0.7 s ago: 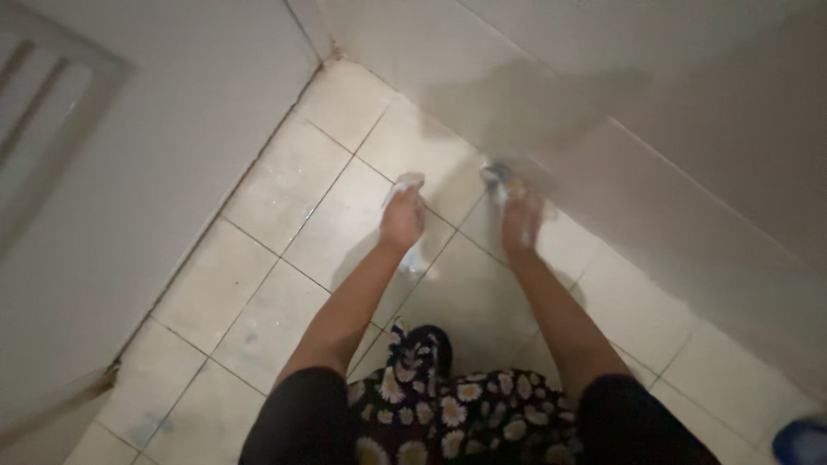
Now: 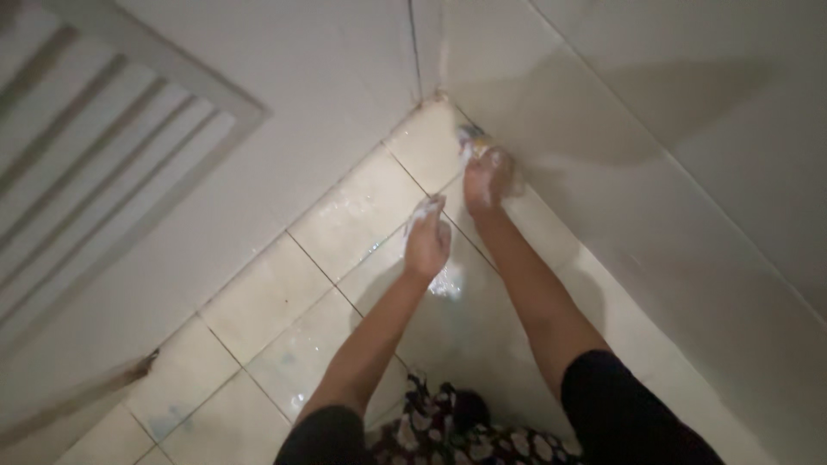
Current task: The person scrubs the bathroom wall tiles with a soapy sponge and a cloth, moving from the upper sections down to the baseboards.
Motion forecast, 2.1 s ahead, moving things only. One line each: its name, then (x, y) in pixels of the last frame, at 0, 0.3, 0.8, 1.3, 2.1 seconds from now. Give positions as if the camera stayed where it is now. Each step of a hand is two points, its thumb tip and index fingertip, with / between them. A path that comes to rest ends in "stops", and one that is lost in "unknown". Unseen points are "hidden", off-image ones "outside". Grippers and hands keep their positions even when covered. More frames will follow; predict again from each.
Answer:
soapy blue and yellow sponge: (476, 142) (442, 107) (469, 147) (457, 133) (500, 202)
left hand: (441, 226)/(441, 199) (421, 216)/(423, 193) (425, 219)/(425, 187) (436, 220)/(438, 194) (472, 241)/(481, 211)
right hand: (472, 163)/(482, 152) (446, 135)/(451, 123) (466, 177)/(473, 165) (455, 151)/(472, 137) (499, 219)/(508, 201)

